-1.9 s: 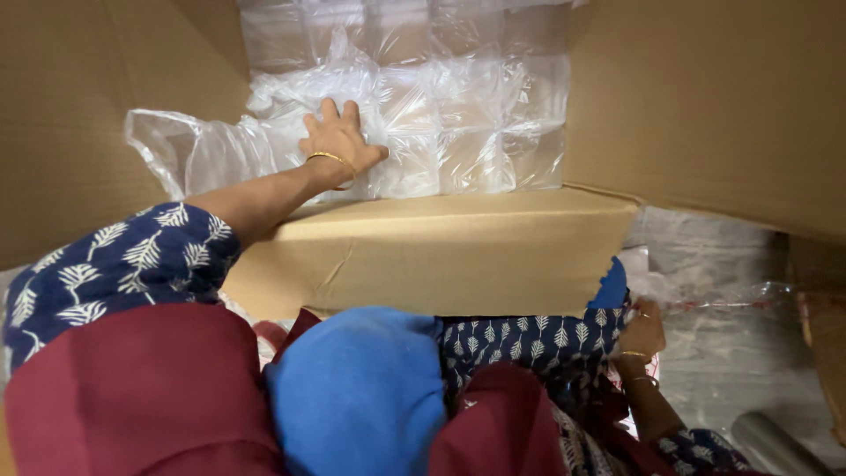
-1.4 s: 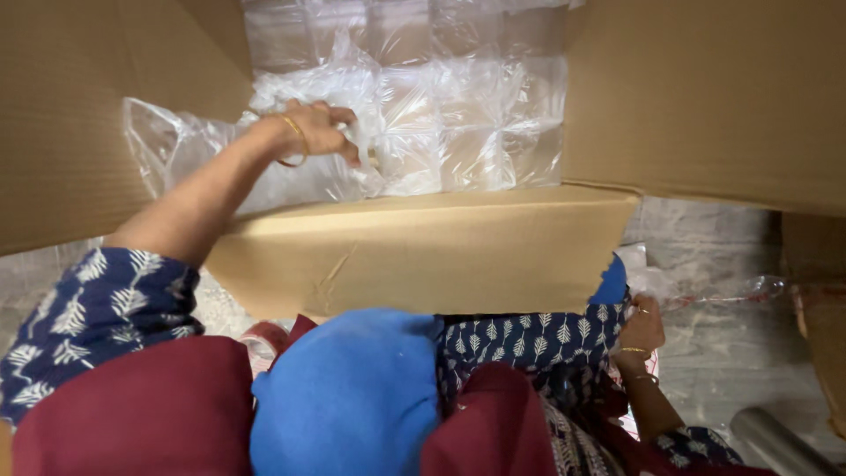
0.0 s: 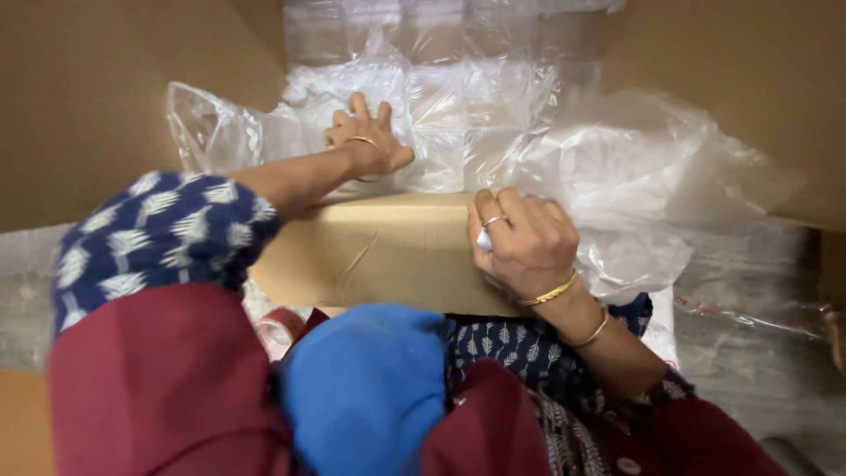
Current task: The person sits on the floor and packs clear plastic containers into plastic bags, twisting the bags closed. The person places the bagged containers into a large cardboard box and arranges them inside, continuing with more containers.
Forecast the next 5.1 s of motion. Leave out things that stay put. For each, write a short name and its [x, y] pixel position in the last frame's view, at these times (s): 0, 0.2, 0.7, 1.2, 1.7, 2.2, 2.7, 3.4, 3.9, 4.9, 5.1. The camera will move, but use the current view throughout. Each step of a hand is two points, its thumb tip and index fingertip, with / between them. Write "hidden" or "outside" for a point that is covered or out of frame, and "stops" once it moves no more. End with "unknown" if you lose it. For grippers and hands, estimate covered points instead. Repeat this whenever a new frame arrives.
crumpled clear plastic bag: [628, 178] [628, 182] [625, 184] [628, 190] [627, 190] [627, 194] [625, 197] [612, 196] [616, 197] [611, 206] [618, 206]
left hand: [402, 155]/[380, 113] [415, 143]/[390, 103] [359, 171]/[386, 123] [361, 170]/[355, 136] [356, 142]/[351, 127] [412, 159]/[371, 101] [403, 155]/[371, 116] [407, 148]/[377, 98] [387, 172]/[388, 118] [395, 176]/[389, 118] [386, 175]/[393, 119]

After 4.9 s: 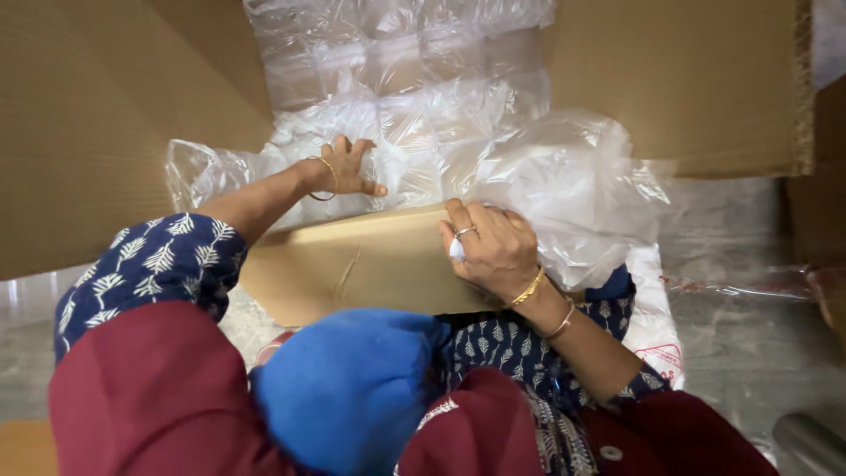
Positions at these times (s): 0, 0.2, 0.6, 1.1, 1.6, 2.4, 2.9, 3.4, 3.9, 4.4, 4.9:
crumpled clear plastic bag: [571, 192] [576, 191] [574, 195] [568, 198] [551, 192] [577, 170] [481, 290] [526, 292] [516, 293] [520, 293] [520, 280]
bagged stack of clear containers: [218, 175] [218, 175] [218, 175] [218, 175] [218, 175] [238, 181] [326, 45] [500, 23] [467, 8] stops
bagged stack of clear containers: hidden hidden hidden hidden hidden hidden [274, 168] [274, 168] [295, 175] [432, 104] [519, 112]
left hand: [385, 195]/[374, 143] [376, 196]/[377, 144] [367, 203]/[382, 144] [364, 202]/[365, 174] [480, 54]/[497, 39] [297, 169]/[230, 120] [375, 47]/[347, 20] outside [329, 188]/[314, 157] [448, 94]/[443, 16] [505, 112]/[548, 85]
right hand: [446, 222]/[451, 199] [447, 220]/[453, 200] [447, 222]/[453, 202] [442, 229]/[451, 206] [439, 230]/[448, 208] [451, 210]/[457, 186] [440, 341]/[429, 321] [561, 381]/[550, 366] [506, 355]/[495, 342] [511, 358]/[500, 347] [518, 359]/[507, 349]

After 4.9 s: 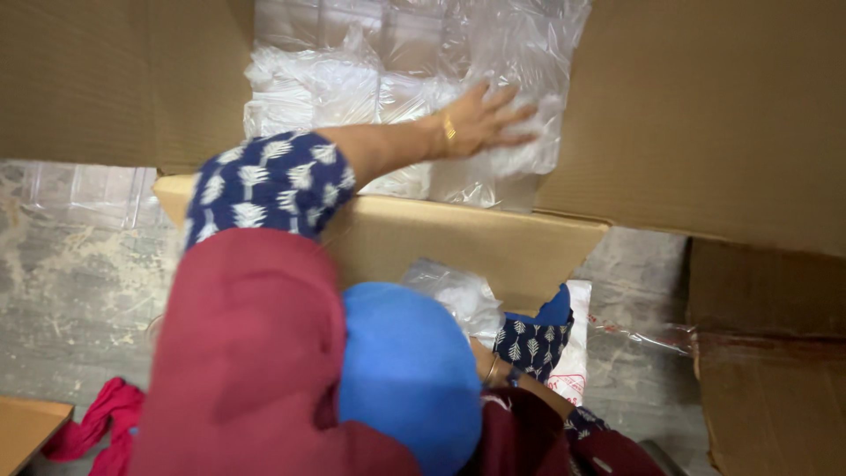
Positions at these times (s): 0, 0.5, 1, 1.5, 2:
crumpled clear plastic bag: [457, 294] [455, 287] [448, 270] [444, 253] [440, 281]
bagged stack of clear containers: [509, 145] [505, 138] [512, 128] stops
left hand: [490, 138]/[535, 129] [498, 156]/[546, 136] [506, 106]/[519, 78] [416, 206]/[418, 200] [272, 183]/[269, 173]
right hand: [440, 367]/[431, 356] [462, 372]/[452, 358] [424, 327]/[414, 312] [393, 272]/[386, 253] [380, 311]/[375, 304]

